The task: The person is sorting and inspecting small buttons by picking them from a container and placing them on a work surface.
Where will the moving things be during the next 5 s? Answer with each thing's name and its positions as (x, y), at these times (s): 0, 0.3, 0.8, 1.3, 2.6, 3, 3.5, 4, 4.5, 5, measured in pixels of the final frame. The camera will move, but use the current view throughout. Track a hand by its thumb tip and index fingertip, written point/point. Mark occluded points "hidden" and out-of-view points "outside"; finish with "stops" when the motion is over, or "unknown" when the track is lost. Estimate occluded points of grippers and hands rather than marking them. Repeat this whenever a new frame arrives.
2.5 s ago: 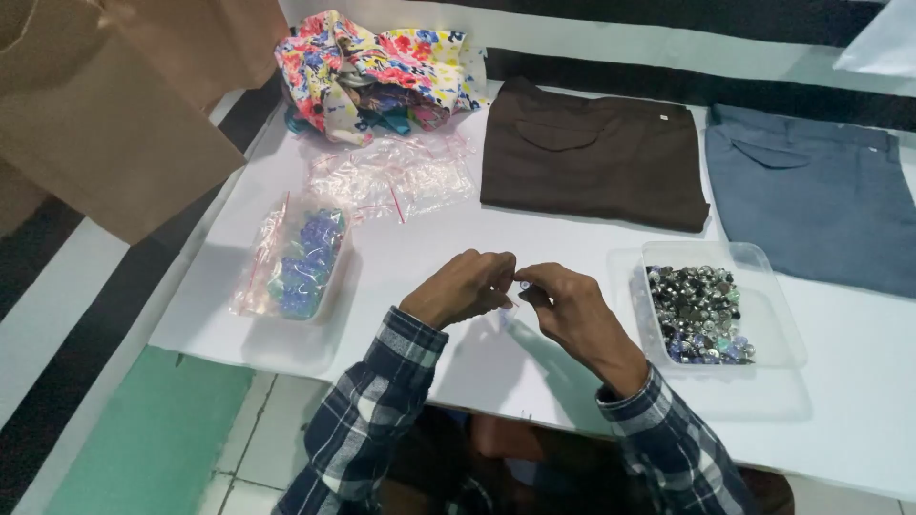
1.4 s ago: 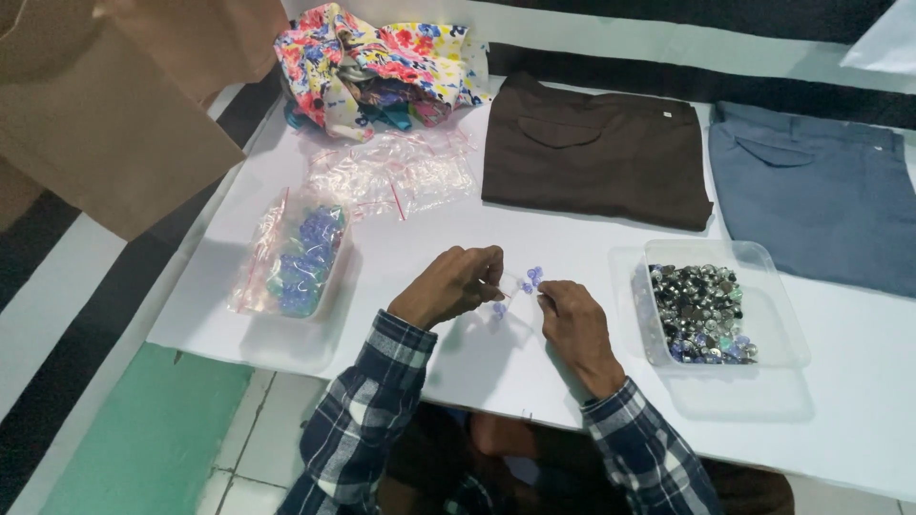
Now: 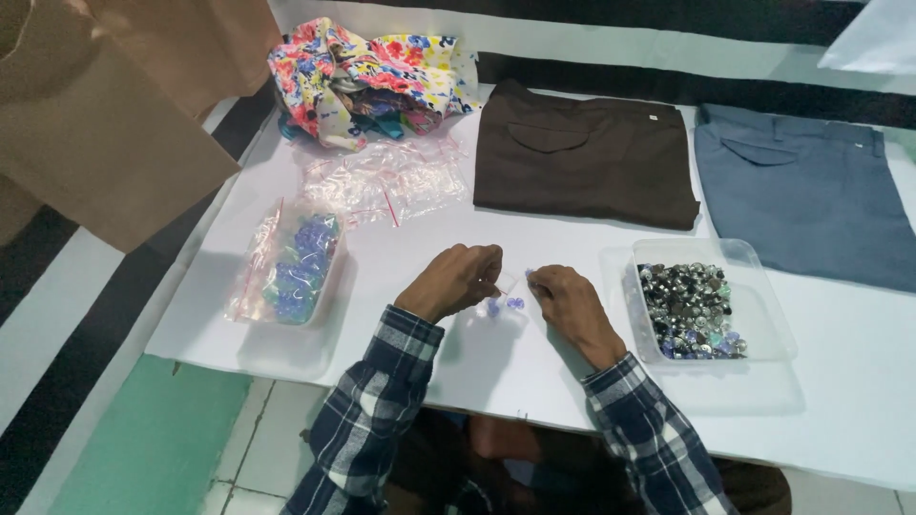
small clear zip bag: (498, 295) (496, 298) (484, 292) (484, 289) (509, 298) (524, 286) (524, 301) (516, 314) (429, 275) (302, 219)
left hand: (489, 292)/(494, 281) (489, 291)/(496, 280) (476, 284)/(479, 275) (473, 284)/(477, 274) (499, 289)/(502, 279) (516, 284)/(513, 271) (530, 296)/(525, 283) (527, 303)/(532, 298) (415, 255)/(416, 248) (272, 203)/(261, 200)
right hand: (535, 291)/(529, 279) (527, 278)/(526, 261) (535, 271)/(527, 255) (521, 308)/(509, 297) (514, 293)/(513, 273) (534, 288)/(535, 275) (547, 293)/(542, 288) (534, 302)/(528, 300) (443, 290)/(441, 270) (315, 213)/(332, 194)

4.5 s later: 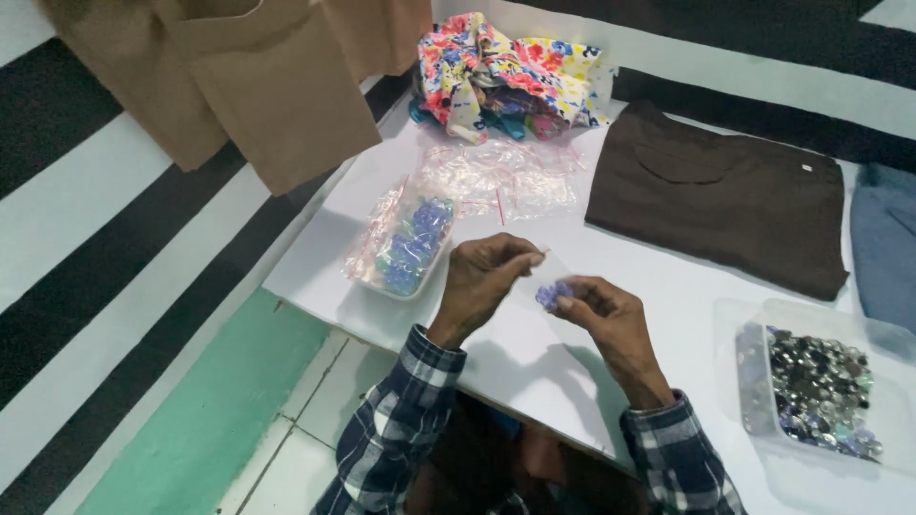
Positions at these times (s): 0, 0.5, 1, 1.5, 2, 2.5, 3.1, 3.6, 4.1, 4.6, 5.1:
small clear zip bag: (548, 283) (427, 202) (425, 202) hidden hidden hidden hidden hidden hidden hidden hidden
left hand: (544, 261)/(546, 254) (405, 181)/(395, 176) (409, 187)/(401, 178) (441, 179)/(439, 166) (743, 314)/(756, 302) (777, 371)/(787, 376) (777, 384)/(787, 391) (777, 375)/(788, 384) (808, 385)/(797, 393) (814, 384)/(811, 390) (812, 385)/(819, 391)
right hand: (556, 301)/(556, 281) (443, 198)/(460, 183) (441, 213)/(440, 190) (500, 235)/(508, 212) (817, 332)/(815, 318) (835, 432)/(825, 421) (900, 397)/(876, 384) (831, 428)/(825, 424) (901, 403)/(883, 393) (906, 408)/(881, 390) (863, 425)/(845, 412)

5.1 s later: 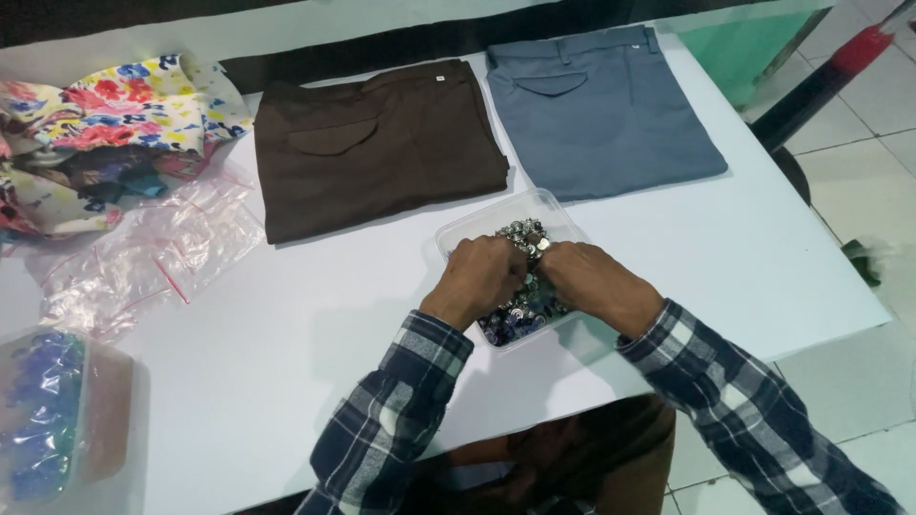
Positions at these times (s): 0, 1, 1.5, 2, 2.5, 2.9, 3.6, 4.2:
left hand: (514, 280)/(523, 281) (533, 251)/(537, 225) (530, 251)/(535, 233) (524, 247)/(524, 227) (428, 286)/(424, 264) (356, 319)/(357, 308) (344, 326)/(341, 310) (531, 307)/(535, 304)
right hand: (565, 285)/(553, 280) (541, 241)/(533, 228) (523, 227)/(524, 233) (532, 212)/(523, 235) (426, 269)/(428, 255) (367, 317)/(360, 314) (367, 324)/(345, 312) (570, 275)/(561, 275)

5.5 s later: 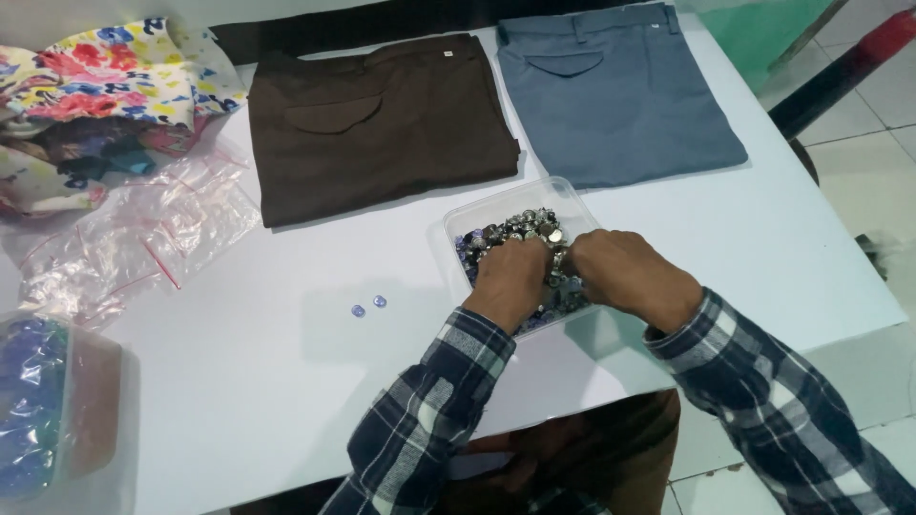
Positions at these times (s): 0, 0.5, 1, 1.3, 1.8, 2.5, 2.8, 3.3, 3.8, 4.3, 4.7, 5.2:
translucent blue button: hidden hidden hidden (562, 239) (502, 271) (399, 325) (379, 347) (382, 340) (384, 334) (389, 324) stops
left hand: (531, 274)/(534, 273) (530, 270)/(544, 264) (552, 252)/(554, 226) (543, 239)/(555, 222) (549, 245)/(554, 224) (396, 340)/(389, 318) (364, 349)/(362, 332) (378, 351)/(378, 341) (366, 343)/(347, 318) (379, 336)/(368, 300) (372, 335)/(360, 298) (418, 328)/(416, 309)
right hand: (594, 278)/(585, 275) (576, 269)/(574, 272) (559, 245)/(550, 236) (563, 232)/(550, 234) (558, 243)/(550, 234) (399, 334)/(391, 317) (376, 358)/(373, 342) (392, 332)/(391, 322) (383, 336)/(379, 311) (386, 331)/(381, 301) (389, 332)/(383, 302) (460, 363)/(442, 343)

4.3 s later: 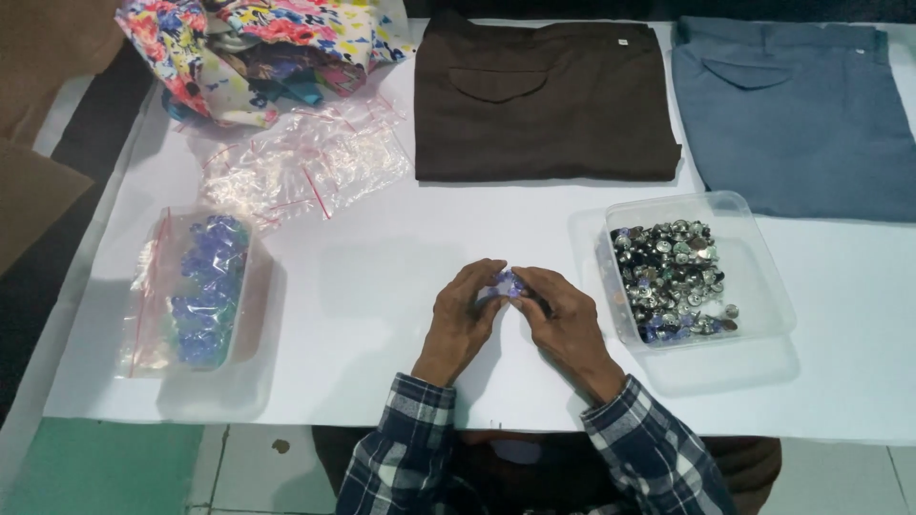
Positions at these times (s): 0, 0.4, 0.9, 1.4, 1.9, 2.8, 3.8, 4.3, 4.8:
left hand: (507, 301)/(505, 263) (501, 298)/(500, 259) (578, 302)/(586, 282) (647, 284)/(678, 273) (671, 275)/(683, 277) (656, 268)/(698, 243) (649, 242)/(677, 224) (639, 245)/(673, 216) (645, 247)/(674, 215)
right hand: (516, 297)/(516, 267) (517, 299)/(518, 268) (607, 346)/(604, 321) (724, 307)/(704, 301) (744, 286)/(717, 278) (739, 270)/(712, 265) (727, 269)/(714, 265) (697, 281)/(683, 271) (669, 287)/(667, 278)

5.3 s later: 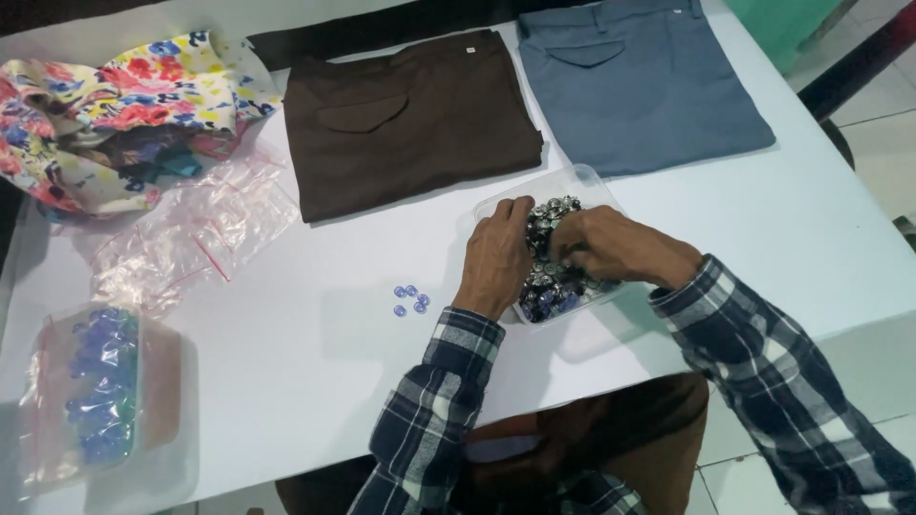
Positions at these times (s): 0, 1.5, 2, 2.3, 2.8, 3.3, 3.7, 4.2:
left hand: (513, 243)/(533, 210) (520, 254)/(537, 218) (522, 251)/(539, 215) (518, 240)/(534, 206) (518, 235)/(531, 206) (526, 260)/(538, 222) (514, 244)/(528, 203) (515, 225)/(531, 194)
right hand: (566, 261)/(549, 255) (593, 243)/(586, 237) (589, 243)/(576, 244) (572, 228)/(560, 230) (560, 221)/(550, 219) (560, 212)/(560, 205) (605, 231)/(598, 232) (603, 235)/(602, 228)

